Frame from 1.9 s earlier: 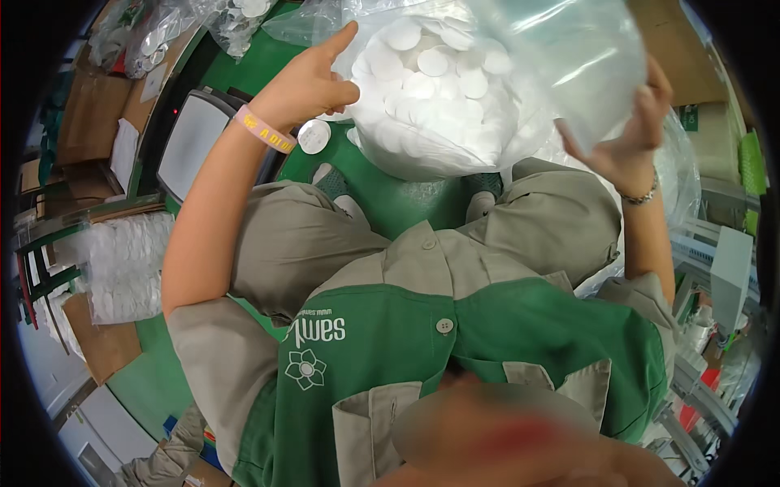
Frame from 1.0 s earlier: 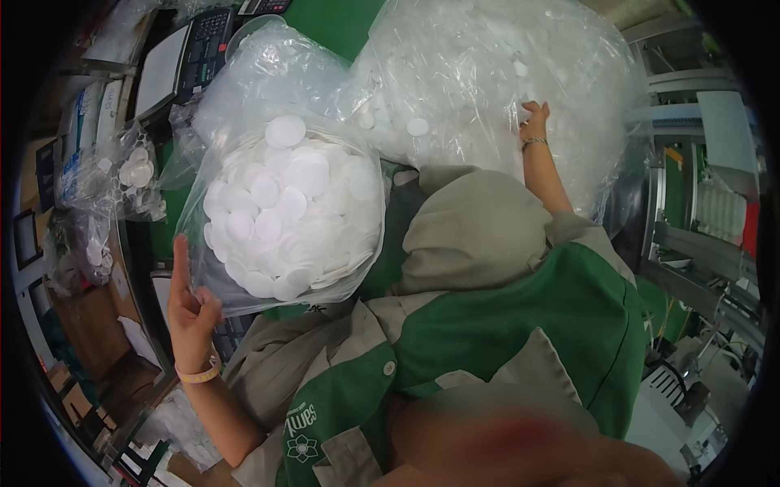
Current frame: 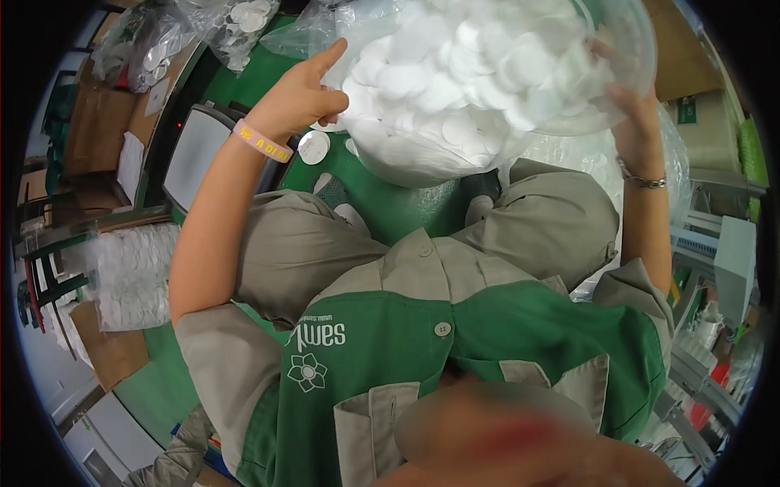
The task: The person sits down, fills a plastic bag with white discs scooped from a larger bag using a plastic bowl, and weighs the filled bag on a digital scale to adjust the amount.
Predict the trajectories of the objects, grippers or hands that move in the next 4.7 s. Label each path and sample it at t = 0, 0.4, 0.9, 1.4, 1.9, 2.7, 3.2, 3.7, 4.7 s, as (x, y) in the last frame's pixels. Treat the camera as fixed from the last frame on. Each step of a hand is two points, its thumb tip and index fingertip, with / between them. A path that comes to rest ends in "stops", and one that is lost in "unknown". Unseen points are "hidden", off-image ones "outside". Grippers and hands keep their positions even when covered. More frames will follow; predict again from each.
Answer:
clear plastic bag of white discs: (427, 103) (426, 99) (431, 98) (431, 102) (396, 115) (392, 101) (332, 95) (138, 158) (163, 174)
clear plastic bowl: (573, 63) (550, 52) (633, 140) hidden hidden hidden hidden hidden hidden
left hand: (342, 101)/(343, 50) (338, 102)/(349, 47) (334, 104)/(344, 46) (340, 76)/(322, 93) (302, 107)/(294, 133) (261, 95)/(257, 130) (229, 97)/(227, 117) (42, 216)/(47, 231) (108, 217)/(106, 211)
right hand: (614, 86)/(615, 30) (602, 68)/(590, 38) (651, 189)/(645, 171) (539, 94)/(545, 110) (511, 96)/(529, 117) (562, 57)/(565, 82) outside unknown

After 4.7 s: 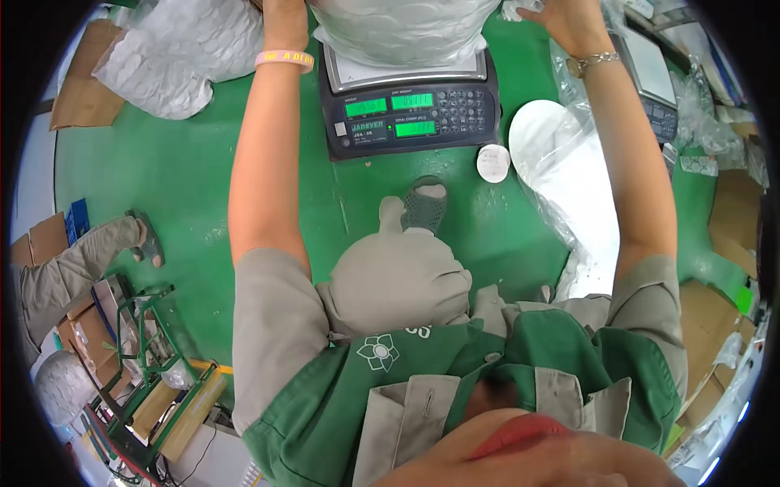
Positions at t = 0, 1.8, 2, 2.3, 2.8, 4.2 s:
clear plastic bag of white discs: (402, 24) outside outside outside outside outside
clear plastic bowl: hidden (564, 382) (587, 391) (629, 405) hidden hidden
right hand: outside (542, 378)/(543, 379) (572, 399)/(582, 400) (617, 405)/(622, 408) unknown

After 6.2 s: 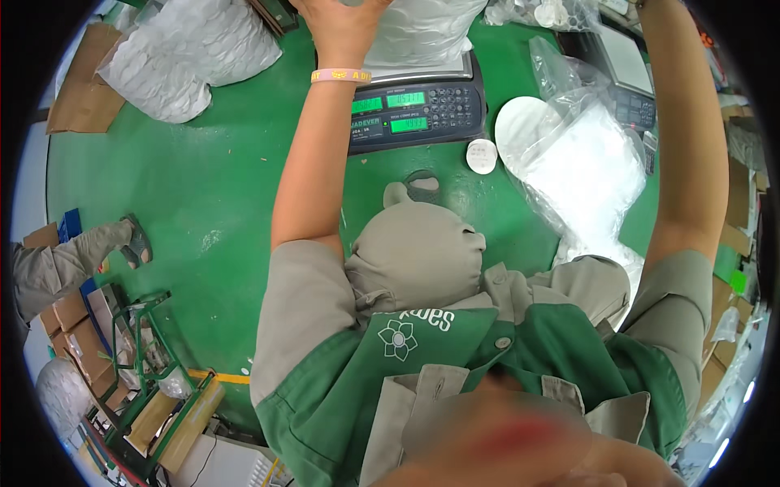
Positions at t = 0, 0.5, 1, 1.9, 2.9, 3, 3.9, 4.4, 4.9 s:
clear plastic bag of white discs: hidden hidden (402, 41) (402, 41) (402, 41) (402, 41) (402, 41) (402, 41) outside
clear plastic bowl: hidden hidden (662, 40) (504, 176) (494, 163) (494, 170) (487, 211) stops
small bunch of white discs: hidden hidden hidden hidden hidden hidden (505, 204) (542, 118) hidden

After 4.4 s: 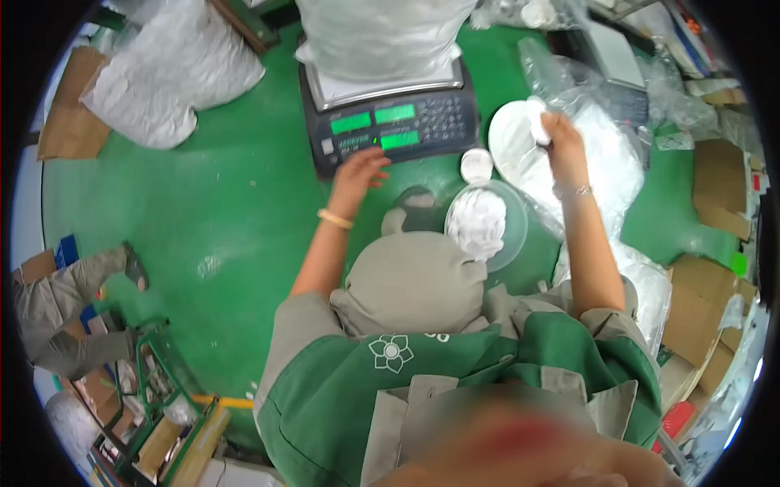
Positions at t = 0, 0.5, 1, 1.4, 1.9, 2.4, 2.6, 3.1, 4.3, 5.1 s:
clear plastic bag of white discs: (380, 34) outside outside (180, 97) (187, 103) stops
clear plastic bowl: (485, 224) (485, 224) (485, 224) (485, 224) (485, 224) (485, 224) (485, 224) (523, 253) (528, 277) (528, 277)
clear plastic bag: hidden hidden hidden hidden hidden hidden hidden (577, 181) (658, 245) (642, 210)

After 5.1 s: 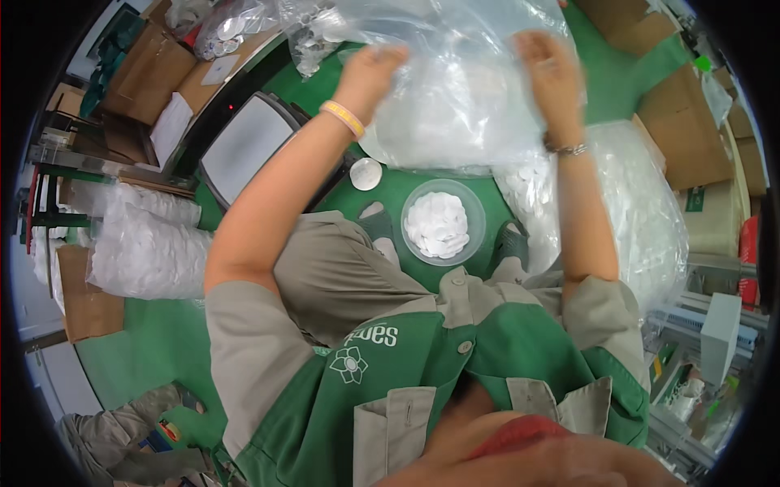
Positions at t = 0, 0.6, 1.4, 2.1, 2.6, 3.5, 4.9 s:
clear plastic bowl: (442, 223) (442, 223) (467, 206) (553, 128) (695, 267) (641, 258) (626, 251)
clear plastic bag: (457, 79) (421, 93) (354, 91) (500, 159) (576, 149) (543, 139) (518, 128)
left hand: (405, 48)/(404, 57) (396, 37)/(397, 26) (307, 53)/(333, 33) (518, 109)/(511, 37) (561, 116)/(570, 70) (507, 92)/(520, 70) (474, 88)/(478, 78)
right hand: (518, 44)/(520, 37) (480, 43)/(503, 6) (506, 209)/(489, 195) (514, 162)/(535, 94) (670, 260)/(701, 262) (617, 280)/(646, 270) (606, 277)/(632, 273)

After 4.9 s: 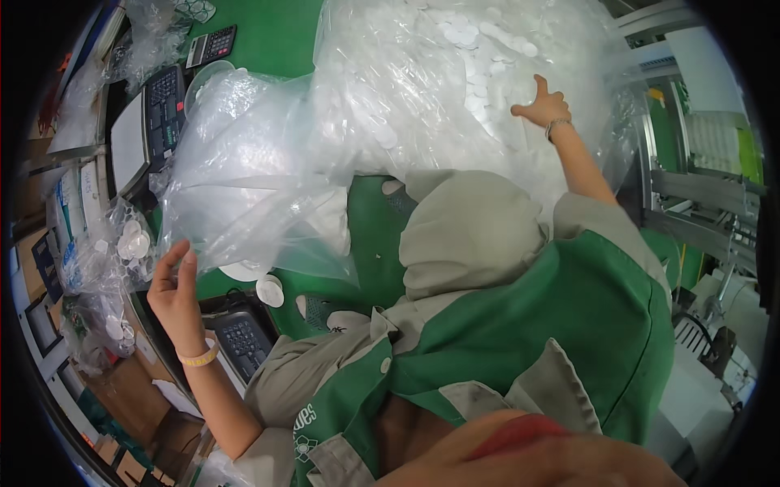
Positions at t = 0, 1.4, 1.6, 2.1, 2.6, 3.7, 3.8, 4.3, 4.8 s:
clear plastic bowl: (502, 88) (518, 66) (519, 58) (409, 56) (260, 199) (473, 24) (471, 25) (502, 54) (517, 53)
clear plastic bag: (253, 192) (265, 197) (265, 201) (251, 243) (274, 280) (269, 203) (272, 203) (261, 204) (273, 246)
left hand: (191, 262)/(183, 244) (216, 238)/(203, 220) (223, 233)/(213, 218) (277, 240)/(224, 174) (224, 272)/(177, 194) (203, 278)/(184, 250) (216, 268)/(189, 246) (212, 296)/(175, 241) (233, 288)/(201, 222)
right hand: (518, 112)/(539, 74) (548, 102)/(532, 88) (554, 101)/(535, 80) (521, 63)/(480, 54) (334, 199)/(237, 175) (466, 44)/(494, 49) (468, 45)/(491, 50) (533, 89)/(523, 73) (561, 98)/(539, 70)

